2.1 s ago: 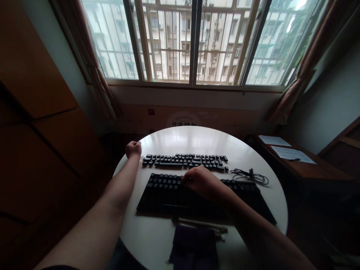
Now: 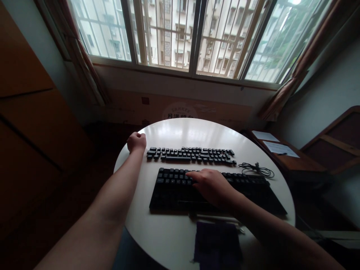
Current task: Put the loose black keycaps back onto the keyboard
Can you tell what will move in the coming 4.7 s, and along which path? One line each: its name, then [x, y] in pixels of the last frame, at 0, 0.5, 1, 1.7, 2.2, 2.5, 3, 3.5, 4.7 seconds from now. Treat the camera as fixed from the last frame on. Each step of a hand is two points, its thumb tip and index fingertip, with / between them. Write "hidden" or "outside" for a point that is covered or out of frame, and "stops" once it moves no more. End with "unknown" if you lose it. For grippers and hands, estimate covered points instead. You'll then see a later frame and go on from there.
black keycap: hidden hidden hidden hidden hidden hidden [182, 148] [179, 144] [200, 183]
right hand: [197, 185]/[189, 177] [196, 188]/[196, 190] [202, 170]/[195, 168] [194, 185]/[184, 171] [192, 184]/[183, 174] [188, 145]/[184, 145] [183, 148]/[181, 147] [182, 145]/[178, 144] [202, 183]/[203, 189]

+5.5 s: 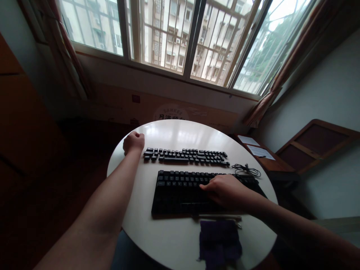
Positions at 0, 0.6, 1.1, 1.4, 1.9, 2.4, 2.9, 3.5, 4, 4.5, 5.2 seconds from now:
black keycap: hidden hidden hidden [183, 150] [181, 148] [181, 147] [208, 177] [207, 181] stops
right hand: [205, 191]/[202, 191] [206, 190]/[198, 186] [192, 146]/[189, 146] [186, 148]/[184, 147] [182, 146]/[183, 146] [181, 147]/[181, 147] [212, 181]/[207, 179] [209, 184]/[205, 182] [207, 185]/[205, 188] [208, 185]/[207, 187] [216, 174]/[210, 177]

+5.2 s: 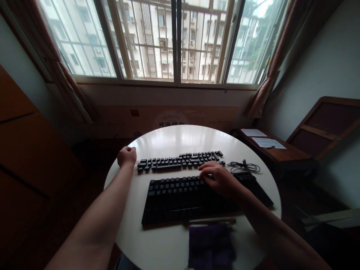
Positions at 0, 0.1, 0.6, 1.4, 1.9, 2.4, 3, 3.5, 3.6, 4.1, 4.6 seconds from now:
black keycap: hidden hidden hidden hidden [179, 154] [178, 155] [177, 155] [182, 146] [187, 146] [199, 169] [202, 178]
left hand: [134, 150]/[134, 152] [133, 150]/[133, 151] [120, 146]/[125, 146] [180, 150]/[180, 150] [180, 154]/[178, 153] [177, 152]/[177, 153] [177, 155]/[177, 155] [181, 147]/[181, 147] [186, 147]/[185, 148] [198, 171]/[199, 171] [199, 173]/[196, 174]
right hand: [205, 178]/[198, 182] [205, 182]/[197, 188] [203, 185]/[194, 190] [203, 176]/[195, 178] [204, 174]/[197, 176] [204, 173]/[198, 175] [206, 171]/[199, 173] [210, 165]/[202, 165] [210, 164]/[202, 159] [200, 174]/[199, 171] [205, 184]/[202, 182]

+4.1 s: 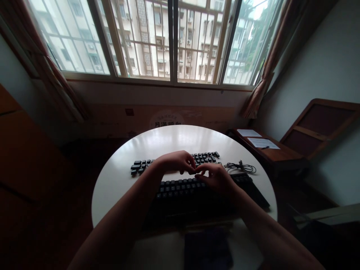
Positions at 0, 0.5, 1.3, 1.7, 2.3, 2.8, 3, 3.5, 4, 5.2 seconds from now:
black keycap: [195, 172] [198, 182] [196, 189] hidden hidden hidden hidden hidden hidden hidden
black keycap: hidden hidden hidden hidden [179, 156] [179, 156] [178, 156] [176, 153] [205, 167] [200, 186]
left hand: [194, 174]/[195, 173] [195, 176]/[193, 176] [194, 190]/[183, 183] [198, 191]/[188, 184] [197, 194]/[188, 182] [195, 196]/[189, 180] stops
right hand: [197, 177]/[195, 174] [201, 188]/[199, 185] [200, 195]/[199, 188] [201, 195]/[203, 186] [198, 160]/[195, 160] [181, 155]/[177, 155] [180, 155]/[177, 157] [178, 154]/[174, 154] [206, 169]/[205, 166] [208, 190]/[201, 194]

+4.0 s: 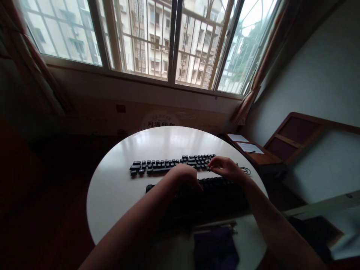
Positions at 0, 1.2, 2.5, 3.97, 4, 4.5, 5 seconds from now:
black keycap: [209, 168] [205, 187] [207, 188] [207, 189] [207, 189] hidden hidden
right hand: [210, 170]/[209, 168] [213, 190]/[207, 194] [209, 190]/[206, 190] [210, 193]/[207, 193] [210, 193]/[207, 194] [210, 191]/[213, 185] [211, 160]/[212, 160]

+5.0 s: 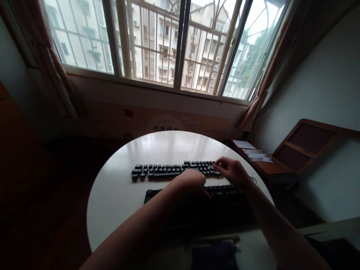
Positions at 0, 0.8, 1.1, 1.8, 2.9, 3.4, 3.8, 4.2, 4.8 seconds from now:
black keycap: [186, 163] [186, 163] [185, 162] [221, 183] [213, 197] stops
left hand: [211, 202]/[198, 191] [206, 204]/[200, 192] [205, 204]/[199, 192] [209, 201]/[199, 193] [202, 194]/[198, 191] stops
right hand: [214, 167]/[215, 167] [186, 162]/[184, 162] [184, 163]/[183, 163] [222, 189]/[222, 185] [216, 200]/[213, 203] [216, 201]/[212, 203] [216, 201]/[212, 201] [216, 200]/[211, 201] [215, 202]/[213, 207]

